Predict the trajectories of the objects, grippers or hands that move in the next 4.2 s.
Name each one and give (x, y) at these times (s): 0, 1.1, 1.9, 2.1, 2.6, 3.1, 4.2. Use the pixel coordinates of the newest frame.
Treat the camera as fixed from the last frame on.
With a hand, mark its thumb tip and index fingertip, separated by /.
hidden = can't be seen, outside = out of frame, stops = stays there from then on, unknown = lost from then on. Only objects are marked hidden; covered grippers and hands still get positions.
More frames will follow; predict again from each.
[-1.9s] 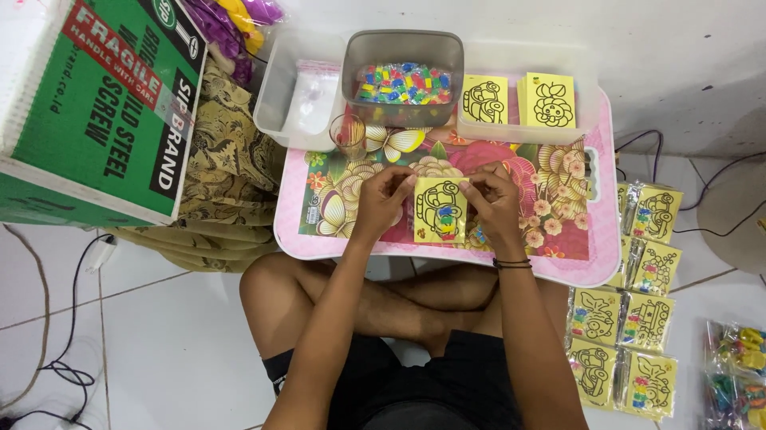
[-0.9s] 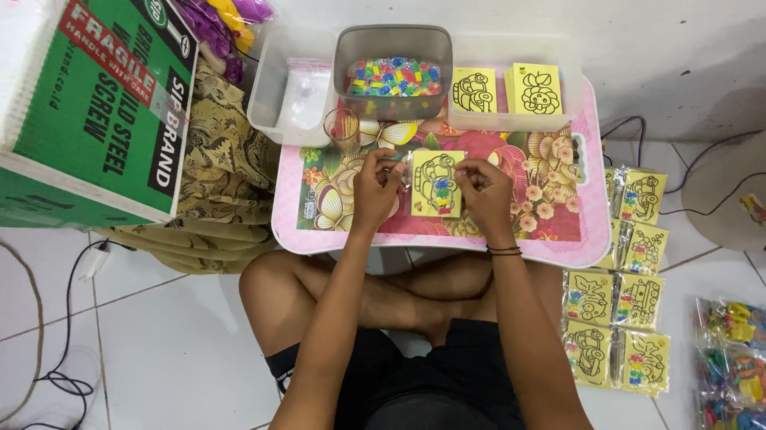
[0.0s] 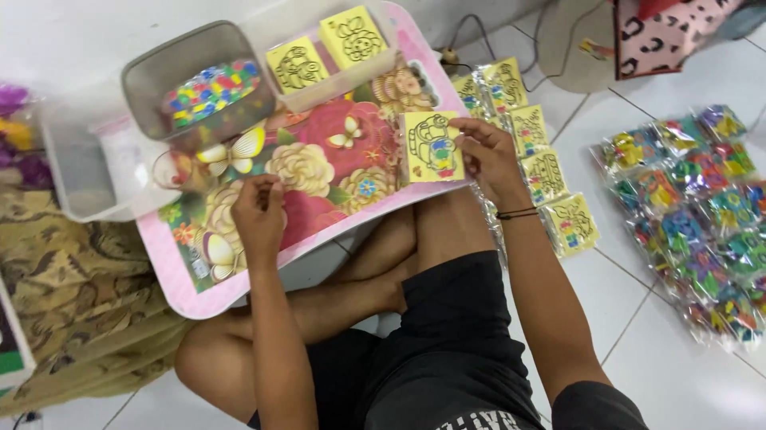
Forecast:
bagged yellow car picture card with color packets: (432, 147) (512, 188) (503, 194) stops
left hand: (277, 186)/(279, 181) (284, 188)/(289, 184) (282, 186)/(287, 183) (286, 185)/(288, 184) (273, 191)/(273, 183) (263, 189)/(260, 178) (266, 189)/(264, 178)
right hand: (458, 141)/(454, 125) (529, 179)/(522, 172) (518, 178)/(520, 157) (529, 129)/(535, 106) (292, 76)/(268, 37) (124, 162)/(110, 157) (62, 138)/(57, 138)

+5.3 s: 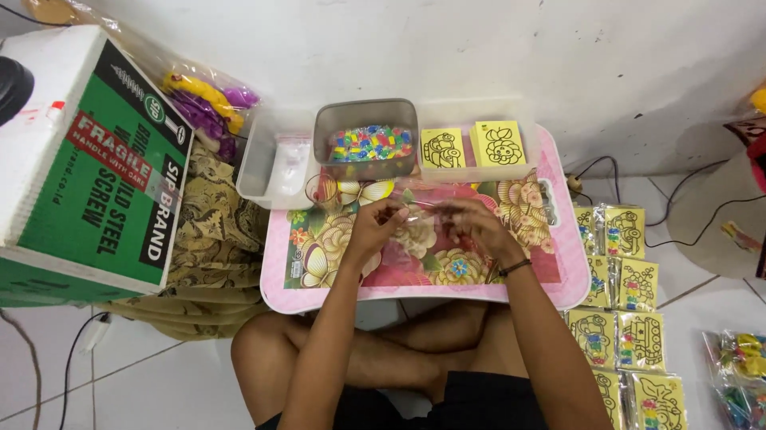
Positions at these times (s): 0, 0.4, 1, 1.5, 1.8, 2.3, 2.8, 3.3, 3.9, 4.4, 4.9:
yellow flower picture card: (500, 143) (500, 143) (500, 143) (500, 143) (500, 143) (500, 143) (500, 143) (500, 143) (492, 136) (491, 135) (532, 127)
left hand: (408, 214)/(410, 212) (407, 218)/(405, 215) (400, 216)/(399, 220) (401, 218)/(396, 217) (368, 200)/(402, 208) (404, 221)/(408, 221) stops
right hand: (454, 221)/(430, 206) (434, 208)/(435, 206) (445, 189)/(442, 185) (421, 222)/(418, 196) (446, 205)/(441, 202) (459, 192)/(439, 196) (444, 195)/(443, 202) (482, 147)/(480, 150) (490, 145)/(498, 141) (496, 141)/(492, 144) (520, 119)/(515, 112)

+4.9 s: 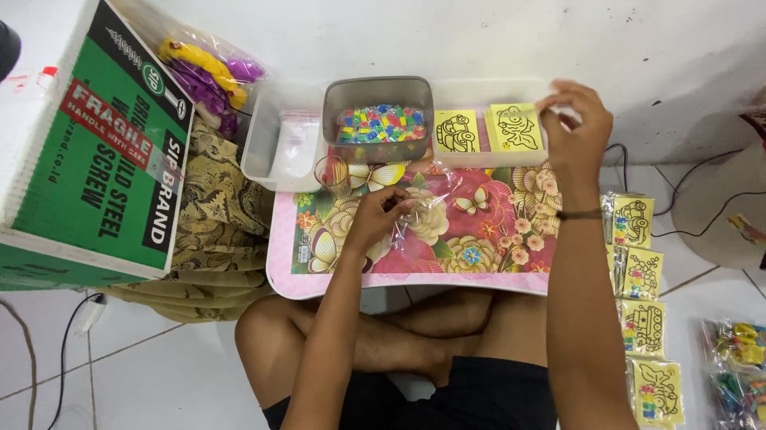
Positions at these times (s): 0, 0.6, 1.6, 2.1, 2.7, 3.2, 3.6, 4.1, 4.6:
clear plastic bag: (425, 208) (422, 210) (422, 212) (426, 210) (441, 213) (441, 212) (438, 213) (428, 218) (428, 216)
yellow flower picture card: (558, 113) (510, 167) (485, 176) (478, 182) (452, 203) (443, 208) (434, 210) (418, 227) (418, 227)
left hand: (413, 204)/(411, 204) (412, 209)/(411, 206) (412, 210)/(415, 211) (411, 207)/(414, 210) (412, 209)/(416, 210) (416, 219)/(418, 216) (413, 218)/(415, 213) (410, 214)/(412, 208) (415, 221)/(413, 208)
right hand: (546, 104)/(540, 96) (529, 180)/(546, 167) (508, 191)/(525, 175) (506, 193)/(518, 179) (480, 197)/(483, 184) (475, 199)/(478, 190) (460, 213)/(464, 187) (450, 216)/(447, 207) (444, 225)/(447, 203)

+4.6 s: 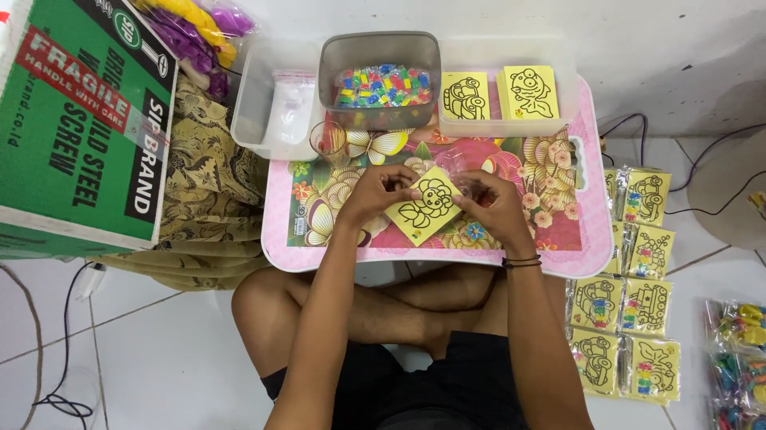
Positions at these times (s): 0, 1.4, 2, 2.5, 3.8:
clear plastic bag: (436, 193) (440, 193) (452, 169) (439, 177) (434, 163)
yellow flower picture card: (425, 205) (427, 206) (437, 175) (421, 180) (416, 171)
left hand: (421, 198)/(419, 184) (417, 190)/(417, 180) (397, 188)/(403, 170) (400, 183)/(406, 176) (393, 184)/(397, 183)
right hand: (453, 203)/(456, 180) (458, 200)/(460, 182) (477, 171)/(480, 162) (461, 178)/(460, 171) (349, 159)/(339, 150)

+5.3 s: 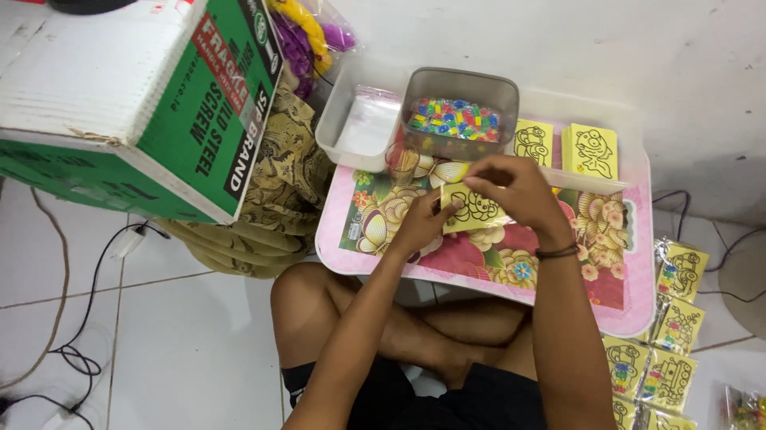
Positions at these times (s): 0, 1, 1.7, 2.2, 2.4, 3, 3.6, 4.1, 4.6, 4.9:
clear plastic bag: (485, 205) (494, 211) (499, 225) (491, 232) (492, 233) (493, 218) (474, 179) (467, 184) (477, 191) (475, 194)
yellow flower picture card: (472, 205) (469, 210) (479, 224) (477, 230) (476, 230) (473, 219) (460, 186) (450, 189) (459, 194) (459, 200)
small strip of multicolored packets: hidden hidden hidden hidden hidden hidden hidden hidden (453, 110) (511, 112)
left hand: (456, 204)/(459, 202) (455, 205)/(454, 208) (458, 225)/(464, 218) (455, 228)/(460, 219) (461, 237)/(466, 220) (461, 231)/(461, 217) (450, 197)/(449, 190) (437, 196)/(437, 187) (450, 193)/(448, 191) (449, 198)/(450, 195)
right hand: (468, 187)/(469, 178) (563, 213)/(561, 211) (515, 233)/(520, 222) (500, 250)/(502, 240) (501, 251)/(502, 241) (544, 214)/(538, 219) (551, 94)/(547, 104) (456, 120)/(463, 114) (463, 112)/(467, 103) (516, 112)/(523, 95)

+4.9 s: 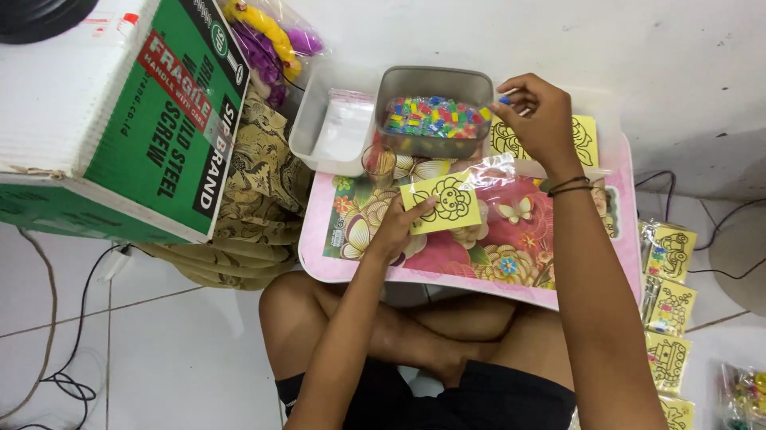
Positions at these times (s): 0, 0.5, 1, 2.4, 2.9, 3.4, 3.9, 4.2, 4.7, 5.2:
clear plastic bag: (458, 196) (468, 206) (467, 219) (469, 222) (468, 231) (469, 231) (470, 232) (467, 219) (471, 192) (466, 219)
yellow flower picture card: (442, 203) (443, 208) (447, 220) (455, 221) (455, 228) (455, 230) (456, 230) (452, 219) (456, 200) (465, 234)
small strip of multicolored packets: (490, 111) (532, 192) (483, 206) (472, 209) (462, 216) (455, 219) (455, 218) (447, 208) (448, 199) (467, 246)
left hand: (431, 202)/(433, 198) (432, 207)/(431, 201) (433, 211)/(435, 212) (434, 223)/(439, 219) (443, 218)/(442, 225) (441, 216)/(440, 227) (438, 217)/(439, 228) (433, 209)/(435, 218) (438, 207)/(441, 218) (441, 212)/(434, 179)
right hand: (495, 111)/(500, 92) (544, 187)/(549, 176) (499, 212)/(505, 194) (478, 219)/(498, 188) (469, 222)/(477, 216) (467, 215)/(471, 210) (464, 222)/(471, 216) (519, 190)/(512, 195) (491, 202)/(537, 163) (489, 208)/(523, 170)

